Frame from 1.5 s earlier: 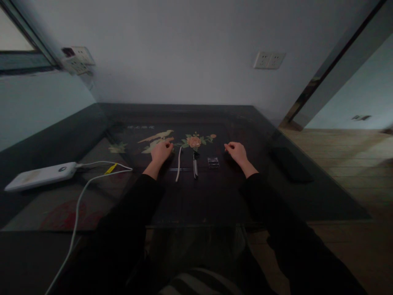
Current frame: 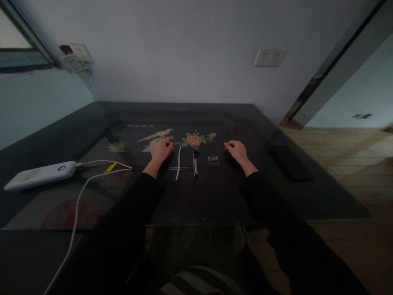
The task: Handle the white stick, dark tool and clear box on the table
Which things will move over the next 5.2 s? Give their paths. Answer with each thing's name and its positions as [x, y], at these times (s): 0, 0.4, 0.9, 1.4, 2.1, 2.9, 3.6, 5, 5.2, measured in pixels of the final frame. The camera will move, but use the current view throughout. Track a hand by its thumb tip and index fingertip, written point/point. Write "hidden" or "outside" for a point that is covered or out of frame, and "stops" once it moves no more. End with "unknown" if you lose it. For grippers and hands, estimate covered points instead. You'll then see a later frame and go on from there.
left hand: [171, 143]/[171, 147] [171, 143]/[171, 147] [171, 143]/[171, 148] [171, 144]/[171, 148] [172, 144]/[171, 147] [172, 144]/[171, 148] [172, 144]/[171, 147] [178, 144]/[178, 144] [188, 148]/[186, 150]

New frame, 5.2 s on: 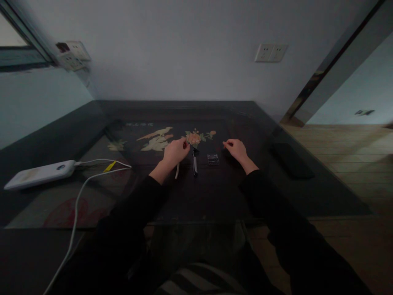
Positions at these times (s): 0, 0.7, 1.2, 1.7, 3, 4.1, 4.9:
black and silver razor handle: [195, 165] [195, 165] [197, 149] [198, 144] [199, 143] [199, 155] [198, 163]
small dark razor head: [196, 150] [196, 150] [204, 140] [208, 138] [209, 139] [215, 137] [214, 138]
left hand: [187, 146]/[186, 148] [199, 157]/[191, 160] [200, 152]/[196, 153] [199, 148]/[200, 139] [200, 146]/[206, 137] [201, 153]/[199, 153] [199, 159]/[199, 157]
right hand: [224, 143]/[225, 149] [223, 143]/[225, 149] [222, 144]/[223, 149] [215, 135]/[216, 139] [209, 141]/[209, 139] [216, 140]/[213, 137] [214, 142]/[211, 139]

